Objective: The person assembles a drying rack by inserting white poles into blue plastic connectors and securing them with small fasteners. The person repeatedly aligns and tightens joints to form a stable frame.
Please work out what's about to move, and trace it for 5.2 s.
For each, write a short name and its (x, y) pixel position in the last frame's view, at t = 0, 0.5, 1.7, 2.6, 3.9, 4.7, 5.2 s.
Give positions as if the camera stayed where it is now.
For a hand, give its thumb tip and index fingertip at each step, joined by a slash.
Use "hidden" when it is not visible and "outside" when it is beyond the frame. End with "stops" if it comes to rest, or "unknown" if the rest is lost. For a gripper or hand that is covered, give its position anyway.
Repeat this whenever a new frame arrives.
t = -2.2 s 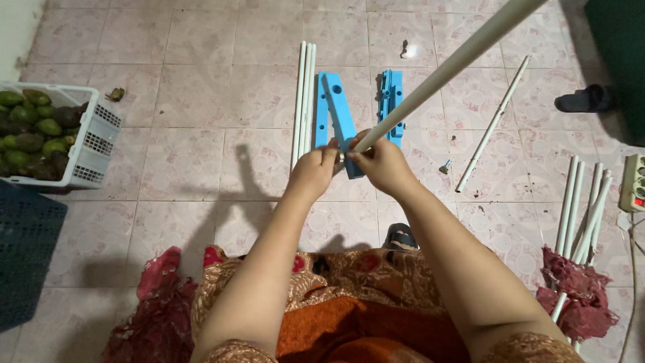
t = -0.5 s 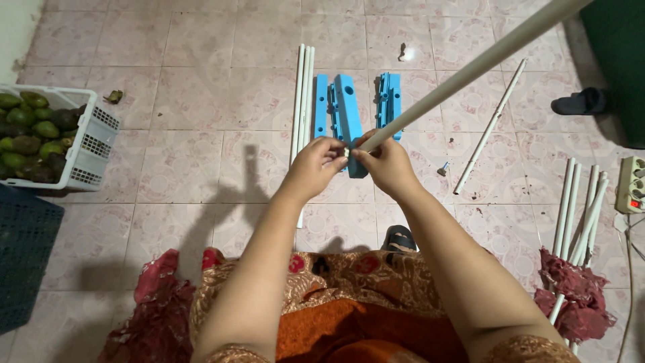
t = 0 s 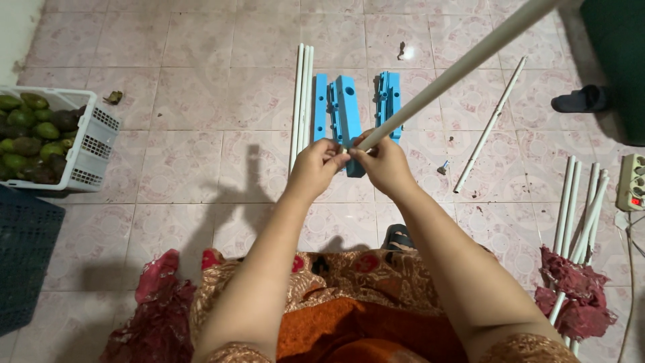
long white pole: (448, 79) (440, 80) (308, 84) (271, 79) (269, 84) (296, 80) (337, 76)
blue connector with large holes: (350, 123) (347, 122) (332, 175) (327, 176) (331, 183) (327, 195) (322, 206)
small white screw knob: (345, 151) hidden (358, 155) (355, 149) (349, 145) stops
left hand: (350, 152)/(341, 149) (346, 151)/(339, 152) (344, 153)/(345, 141) (337, 145)/(342, 126) (339, 145)/(338, 124) (335, 148)/(332, 127) (338, 147)/(336, 133)
right hand: (353, 151)/(358, 144) (352, 153)/(358, 145) (364, 171)/(355, 138) (359, 167)/(360, 163) (346, 150)/(353, 151) (345, 150)/(354, 145) (349, 154)/(356, 151)

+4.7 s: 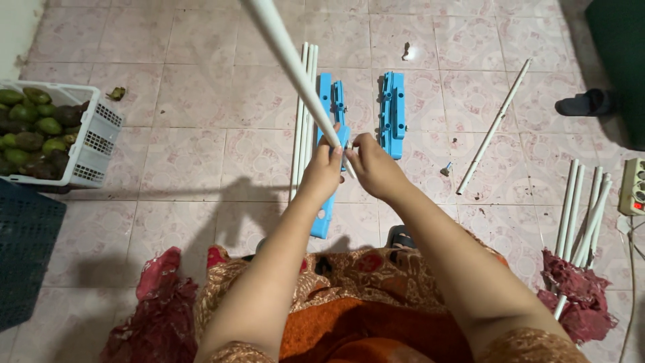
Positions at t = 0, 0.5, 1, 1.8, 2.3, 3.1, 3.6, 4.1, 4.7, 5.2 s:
long white pole: (301, 81) (343, 77) (353, 74) (318, 75) (406, 73) (473, 109) (351, 70) (479, 89) (323, 69) (423, 64)
blue connector with large holes: (331, 197) (325, 208) (325, 209) (337, 190) (327, 218) (339, 201) (353, 181) (349, 194) (357, 181) (360, 184)
small white screw knob: (351, 145) (353, 149) (357, 152) (359, 145) hidden hidden (377, 141) (378, 141) (380, 140) (386, 144)
left hand: (339, 149)/(337, 128) (342, 149)/(340, 134) (346, 151)/(346, 135) (348, 142)/(349, 122) (350, 147)/(354, 128) (358, 142)/(365, 127) (359, 142)/(370, 130) (361, 142)/(373, 139) (360, 145)/(372, 132) (369, 144)/(381, 133)
right hand: (350, 151)/(359, 147) (353, 155)/(360, 153) (354, 157)/(364, 156) (356, 150)/(365, 148) (362, 141)/(358, 162) (370, 148)/(366, 144) (373, 145)/(377, 139) (376, 147)/(375, 138) (376, 146)/(385, 148) (384, 152)/(387, 149)

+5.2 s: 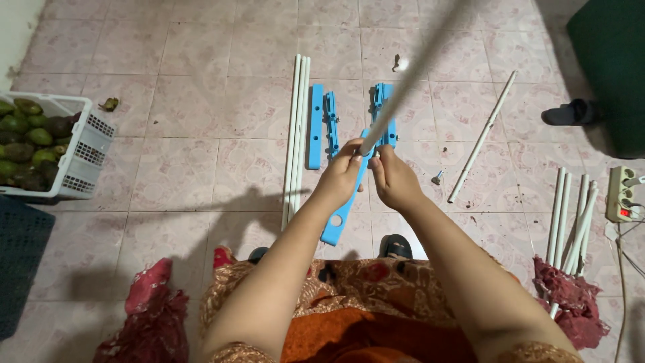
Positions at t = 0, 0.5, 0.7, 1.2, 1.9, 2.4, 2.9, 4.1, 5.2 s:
long white pole: (411, 78) (457, 88) (372, 78) (372, 80) (457, 76) (342, 81) (299, 78) (391, 73) (321, 75)
blue connector with large holes: (352, 192) (351, 195) (349, 196) (352, 196) (354, 188) (352, 188) (343, 180) (343, 191) (313, 171)
small white screw knob: (377, 153) hidden hidden hidden hidden (381, 152) (364, 143) (365, 152) (323, 133)
left hand: (361, 153)/(372, 142) (360, 156)/(371, 148) (358, 156)/(369, 147) (359, 156)/(370, 146) (364, 151)/(374, 139) (362, 151)/(373, 142) (346, 143)/(355, 128) (349, 152)/(358, 140) (319, 157)/(319, 143)
right hand: (375, 161)/(378, 158) (377, 158)/(375, 157) (381, 149)/(374, 172) (380, 150)/(370, 166) (385, 143)/(378, 163) (368, 166)/(366, 156) (366, 168)/(375, 142) (361, 159)/(370, 160) (350, 167)/(350, 145)

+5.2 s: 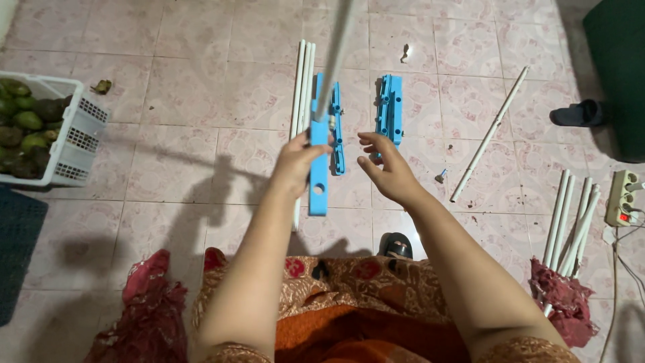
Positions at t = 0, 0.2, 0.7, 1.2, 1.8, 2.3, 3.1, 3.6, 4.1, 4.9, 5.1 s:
long white pole: (334, 61) (285, 57) (254, 57) (303, 61) (434, 43) (444, 73) (425, 59) (405, 48) (341, 21) outside outside
blue connector with large holes: (319, 161) (292, 150) (266, 134) (291, 148) (342, 117) (395, 106) (371, 94) (358, 87) (331, 63) (345, 101) (347, 104)
small white screw knob: (332, 122) (315, 116) (271, 100) (301, 111) hidden hidden hidden (360, 57) (328, 31) hidden hidden
long blue base bar: (319, 89) (319, 89) (319, 89) (319, 89) (319, 89) (317, 98) (322, 132) (324, 130) (324, 133) (318, 132) (318, 132)
left hand: (327, 148)/(327, 132) (295, 132)/(298, 123) (271, 122)/(271, 107) (296, 139)/(297, 126) (316, 133)/(323, 135) (333, 164)/(329, 145) (327, 194)/(329, 179) (328, 194)/(333, 177) (331, 190)/(335, 176) outside outside
right hand: (359, 160)/(359, 136) (361, 155)/(361, 139) (338, 160)/(339, 157) (330, 124)/(328, 116) (414, 35)/(410, 36) (533, 30)/(520, 60) (488, 17)/(478, 39) outside/(446, 22) outside (358, 19)/(351, 14) (362, 16)/(353, 8)

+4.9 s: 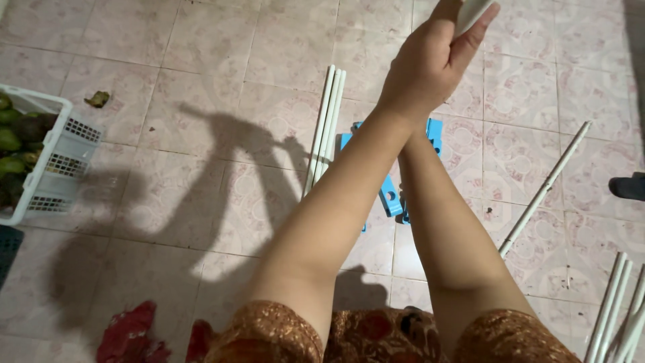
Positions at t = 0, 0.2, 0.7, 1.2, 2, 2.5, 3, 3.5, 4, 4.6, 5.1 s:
long white pole: (472, 15) (460, 18) (422, 23) (385, 71) stops
blue connector with large holes: (387, 192) (387, 192) (368, 195) (346, 166) (358, 163) (357, 169) (357, 169) (351, 152) (367, 148) (349, 151) (353, 145)
long white pole: (314, 161) (314, 161) (314, 161) (314, 161) (297, 130) (255, 89) (424, 172) (433, 164) (592, 130) (576, 129) (550, 143)
left hand: (485, 16)/(475, 2) (478, 26)/(461, 34) (437, 25)/(431, 21) (319, 90)/(306, 69) (293, 203)/(284, 200) (290, 141)/(287, 136) (350, 162)/(338, 142) (336, 180)/(344, 184) (339, 177)/(342, 177) (351, 185)/(351, 184) (352, 182)/(354, 183)
right hand: (400, 73)/(391, 64) (406, 71)/(395, 60) (361, 177)/(350, 178) (373, 167)/(342, 173) (367, 194)/(362, 193) (388, 153)/(385, 152) (434, 110)/(437, 104) (457, 117)/(454, 120) (525, 112)/(518, 137) (501, 111)/(496, 143) (494, 114)/(482, 150)

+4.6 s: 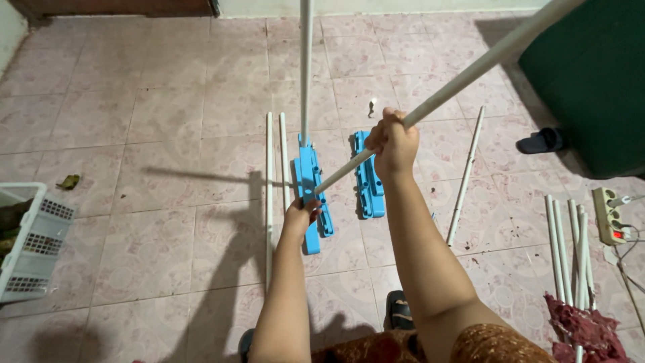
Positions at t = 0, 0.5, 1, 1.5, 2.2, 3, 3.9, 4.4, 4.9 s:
blue connector with large holes: (306, 173) (309, 169) (313, 168) (315, 188) (313, 204) (315, 205) (305, 195) (305, 195) hidden
long white pole: (428, 106) (415, 118) (391, 120) (319, 127) (307, 138) (310, 140) (312, 119) (311, 115) (310, 111)
left hand: (315, 201)/(315, 201) (316, 199)/(318, 200) (317, 200)/(321, 202) (314, 197)/(320, 201) (311, 196)/(319, 209) (311, 198)/(316, 204) (314, 125)/(306, 114) (342, 107)/(335, 129) (327, 116)/(323, 123)
right hand: (388, 108)/(394, 130) (380, 111)/(382, 137) (359, 115)/(360, 134) (303, 164)/(305, 164) (299, 176)/(298, 170) (299, 170)/(301, 162) (293, 132)/(298, 124) (300, 148)/(306, 136) (282, 164)/(289, 138)

